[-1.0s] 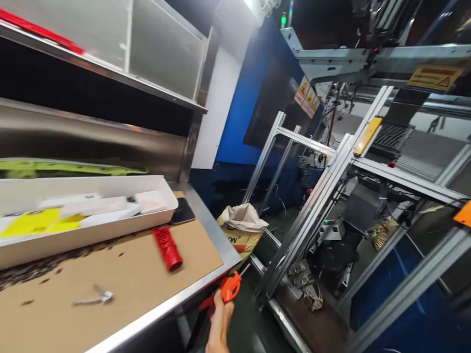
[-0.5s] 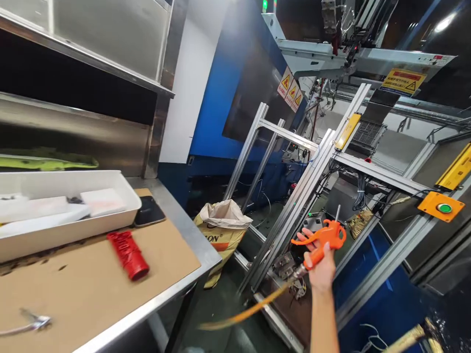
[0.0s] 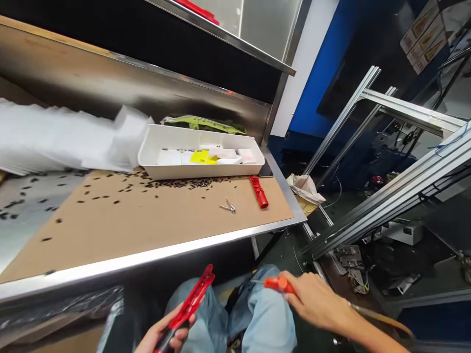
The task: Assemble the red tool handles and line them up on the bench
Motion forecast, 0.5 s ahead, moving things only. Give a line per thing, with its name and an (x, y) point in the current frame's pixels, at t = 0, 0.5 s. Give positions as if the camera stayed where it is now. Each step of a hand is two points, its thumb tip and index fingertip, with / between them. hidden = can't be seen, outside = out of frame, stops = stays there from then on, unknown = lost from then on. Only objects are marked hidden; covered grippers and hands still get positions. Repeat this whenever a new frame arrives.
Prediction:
orange air blow gun with hose: (283, 285) (255, 319)
right hand: (288, 295)/(281, 290) (271, 308)/(267, 301)

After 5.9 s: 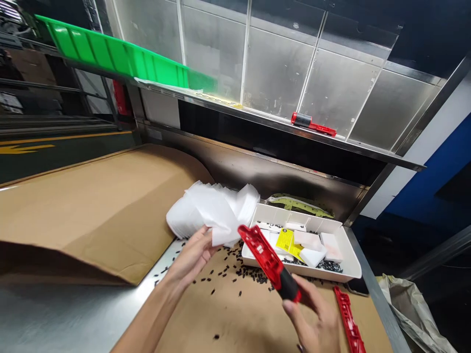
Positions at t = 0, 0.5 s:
red tool handle with black grip: (269, 263) (265, 281)
white foam sleeve: (223, 226) (207, 242)
left hand: (222, 227)/(224, 219) (212, 246)/(213, 238)
right hand: (285, 302)/(290, 280) (283, 322)/(289, 300)

